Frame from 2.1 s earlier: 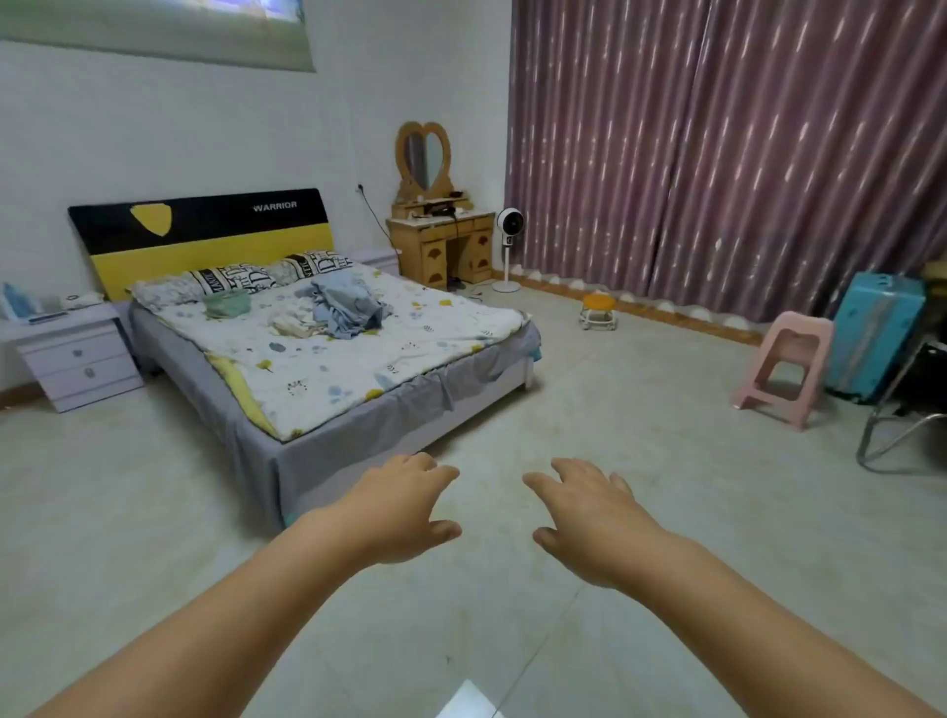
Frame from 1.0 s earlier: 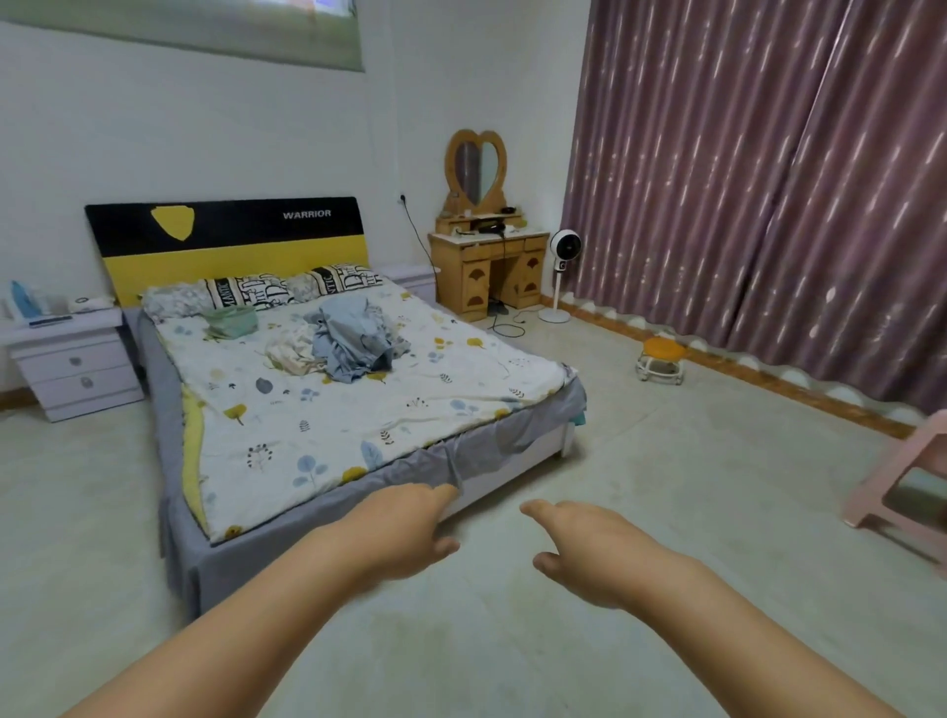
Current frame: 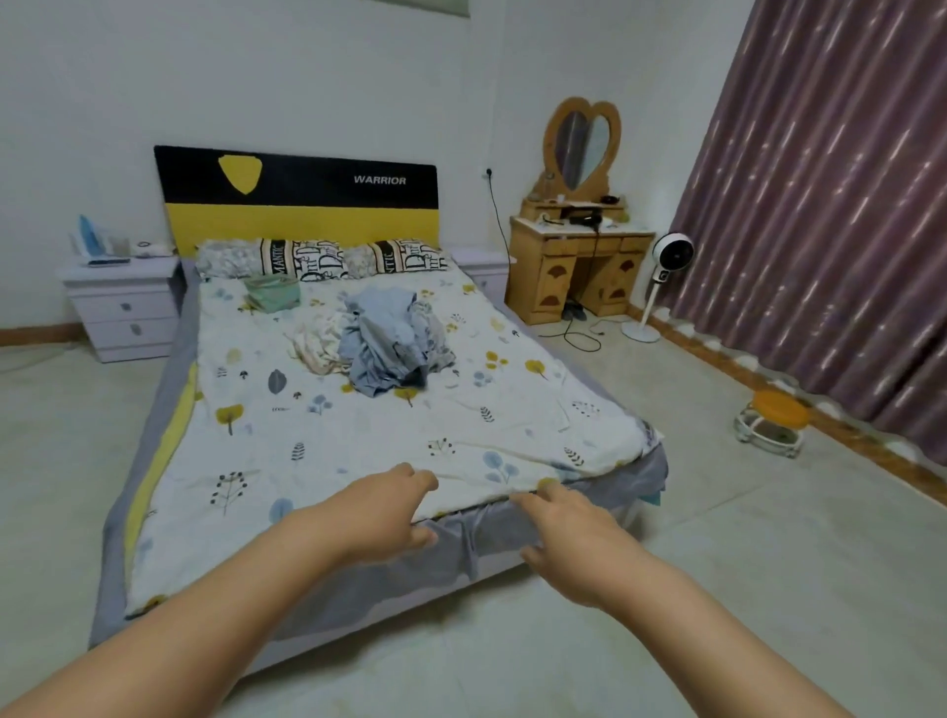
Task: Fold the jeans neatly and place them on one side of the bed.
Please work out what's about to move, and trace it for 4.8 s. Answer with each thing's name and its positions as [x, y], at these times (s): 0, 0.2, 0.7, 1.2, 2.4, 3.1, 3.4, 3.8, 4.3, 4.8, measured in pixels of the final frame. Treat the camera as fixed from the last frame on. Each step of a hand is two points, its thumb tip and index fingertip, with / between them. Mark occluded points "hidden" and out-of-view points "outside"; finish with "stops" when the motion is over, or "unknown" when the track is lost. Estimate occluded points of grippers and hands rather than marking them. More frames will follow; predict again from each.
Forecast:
light blue jeans: [388, 340] [388, 340] [388, 340] [388, 340] [387, 330] [393, 325] [432, 309] [433, 281] [410, 294] [408, 302]
left hand: [440, 523]/[442, 474] [444, 477]/[443, 433] [469, 402]/[458, 379] [417, 344]/[411, 338] [404, 354]/[408, 341] [417, 316]/[409, 313] [431, 251]/[422, 254] [428, 175]/[422, 188] [384, 194]/[377, 189] [355, 200]/[357, 209]
right hand: [519, 535]/[509, 492] [507, 469]/[492, 431] [508, 397]/[491, 381] [464, 344]/[459, 345] [423, 346]/[428, 336] [426, 315]/[423, 310] [433, 245]/[432, 238] [471, 260]/[473, 250] [482, 247]/[474, 245] [480, 237]/[479, 232]

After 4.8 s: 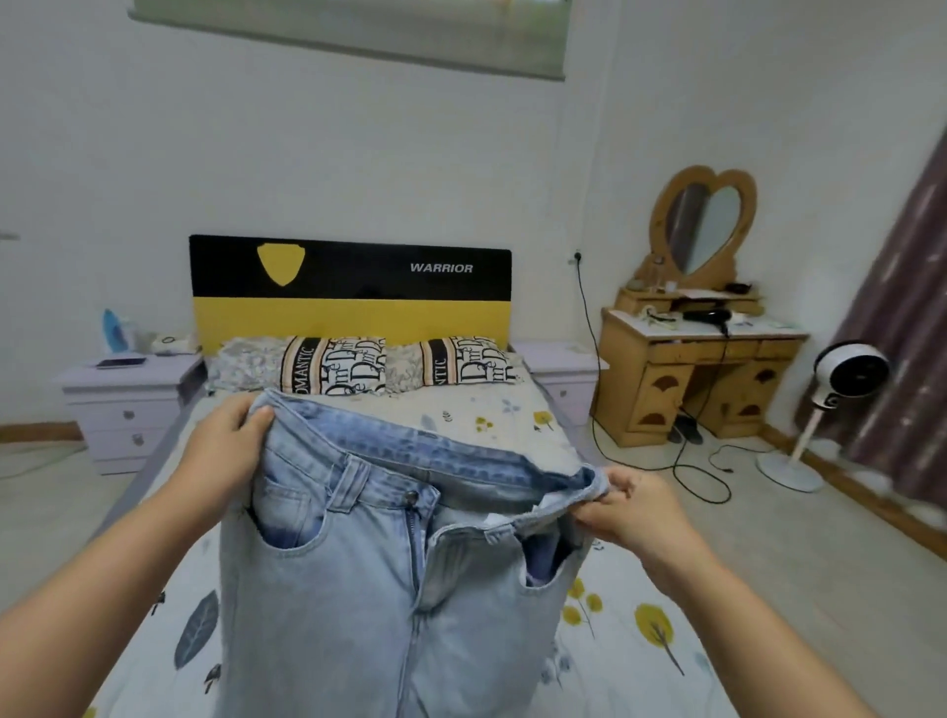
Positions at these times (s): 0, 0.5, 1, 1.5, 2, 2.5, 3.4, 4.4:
light blue jeans: [402, 577] [441, 618] [625, 603] [710, 664] [716, 630] [685, 650] [691, 639] [640, 652]
left hand: [267, 406]/[269, 426] [356, 397]/[361, 413] [482, 281]/[497, 296] [606, 505]/[606, 499] [630, 547]/[639, 543] [609, 565]/[613, 563] [674, 611]/[669, 617] [612, 633]/[590, 620]
right hand: [569, 514]/[568, 495] [672, 509]/[685, 526] outside [834, 619]/[836, 616] [803, 630]/[807, 637] [763, 673]/[764, 675] [697, 614]/[703, 616] [650, 633]/[658, 626]

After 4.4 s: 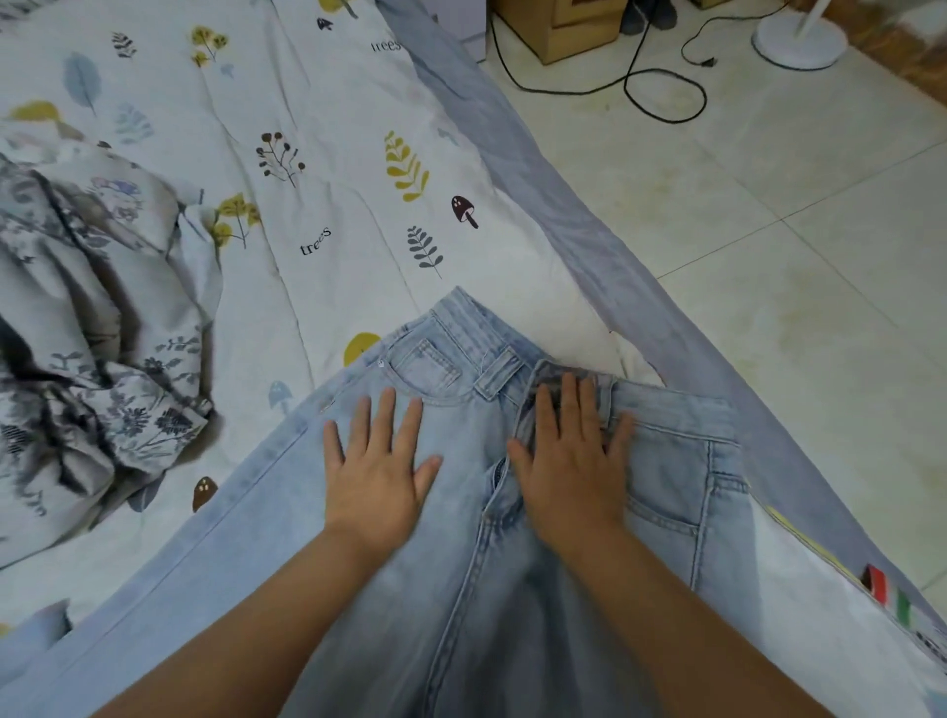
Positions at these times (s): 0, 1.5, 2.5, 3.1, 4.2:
light blue jeans: [459, 533] outside outside outside outside
left hand: [437, 446]/[410, 413] outside outside outside outside
right hand: [511, 435]/[543, 395] outside outside outside outside

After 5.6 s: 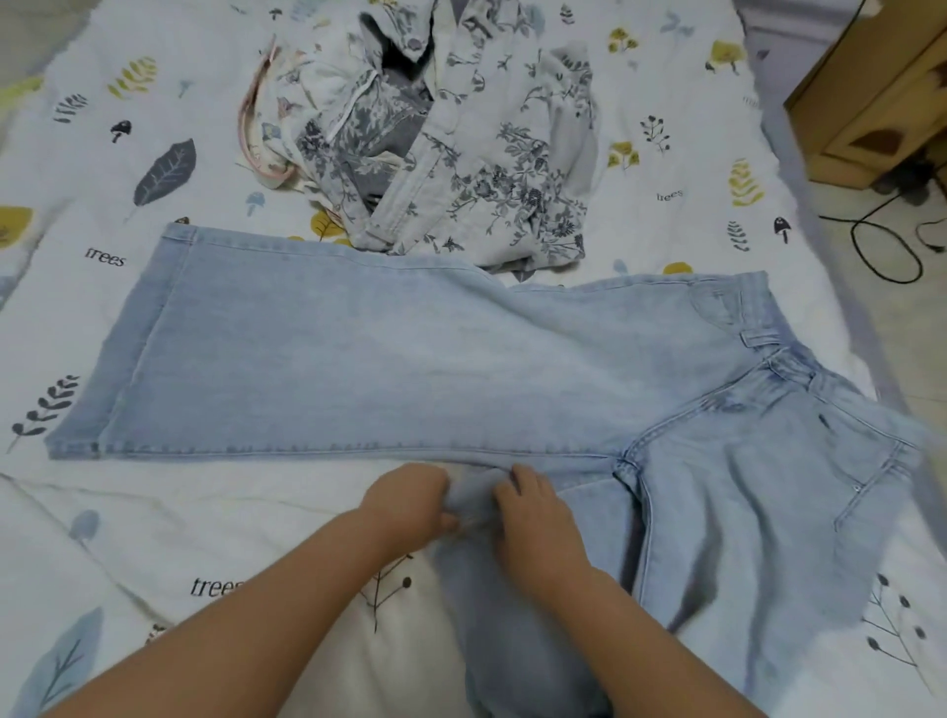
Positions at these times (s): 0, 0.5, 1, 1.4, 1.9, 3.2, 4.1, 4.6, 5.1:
light blue jeans: [547, 407] [526, 428] [484, 424] [410, 427] [440, 415] [437, 418] [408, 446] [414, 426] [469, 427]
left hand: [460, 512]/[443, 498] [231, 482]/[209, 455] [140, 519]/[215, 468] [11, 360]/[55, 395] [145, 466]/[130, 506] [153, 420]/[141, 419] [109, 451]/[118, 429] [225, 473]/[230, 464] [520, 482]/[531, 477]
right hand: [507, 586]/[502, 527] [376, 573]/[391, 511] [490, 526]/[477, 517] [431, 461]/[457, 486] [487, 539]/[481, 491] [450, 607]/[429, 581] [434, 435]/[440, 432] [448, 489]/[443, 466] [697, 588]/[689, 530]

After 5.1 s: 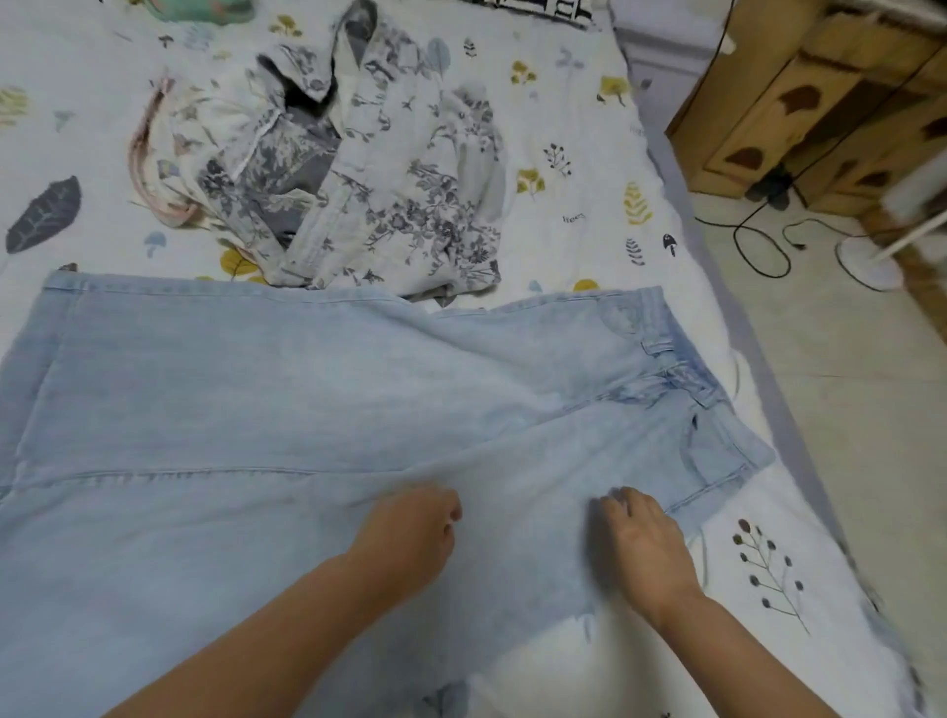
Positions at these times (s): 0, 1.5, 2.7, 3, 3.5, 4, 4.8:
light blue jeans: [400, 459] [480, 365] [519, 373] [527, 393] [511, 396] [482, 394] [399, 370]
left hand: [451, 509]/[462, 501] [477, 305]/[460, 306] [493, 289]/[479, 297] [520, 312]/[525, 299] [506, 379]/[506, 367] [420, 415]/[411, 400] [143, 328]/[144, 321]
right hand: [621, 581]/[609, 528] [648, 276]/[662, 264] [694, 316]/[708, 335] [759, 353]/[789, 366] [645, 379]/[650, 371] [530, 416]/[522, 415] [419, 277]/[430, 294]

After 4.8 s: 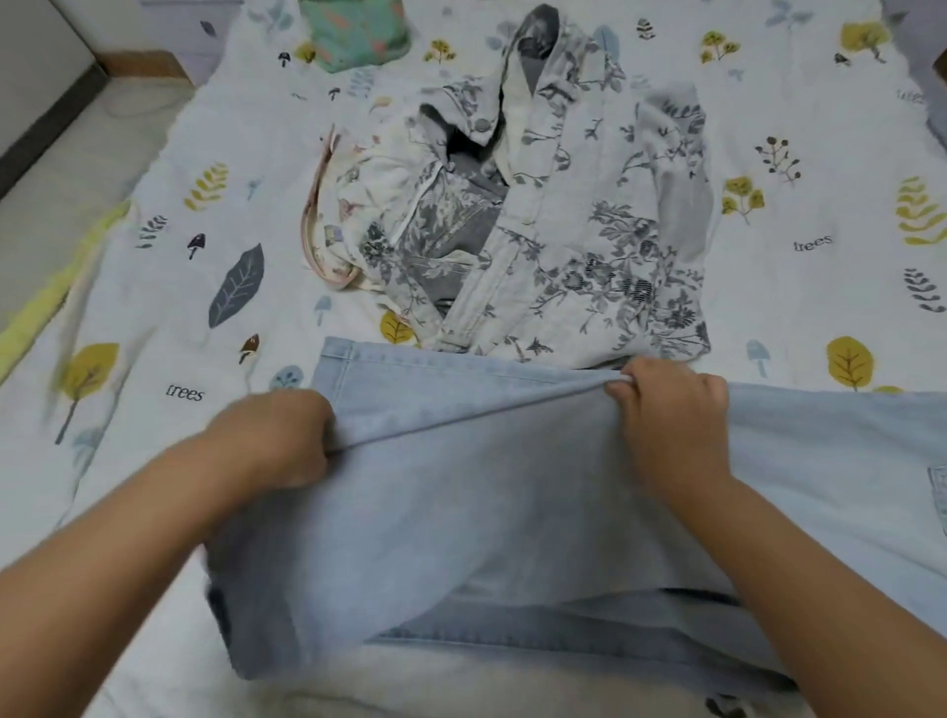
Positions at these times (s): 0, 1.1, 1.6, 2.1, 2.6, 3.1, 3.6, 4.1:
light blue jeans: [592, 511] [582, 500] [598, 520] [605, 522] [567, 527] [536, 531] [513, 514] [531, 525]
left hand: [310, 442]/[310, 440] [300, 572]/[291, 514] [263, 537]/[249, 548] [249, 552]/[236, 567] [221, 523]/[198, 559] [259, 457]/[232, 487] [241, 428]/[231, 435] [234, 491]/[216, 488]
right hand: [615, 371]/[626, 389] [559, 613]/[531, 550] [576, 666]/[552, 603] [582, 676]/[587, 676] [549, 559]/[570, 491] [609, 406]/[619, 390] [518, 470]/[531, 441] [552, 526]/[573, 535]

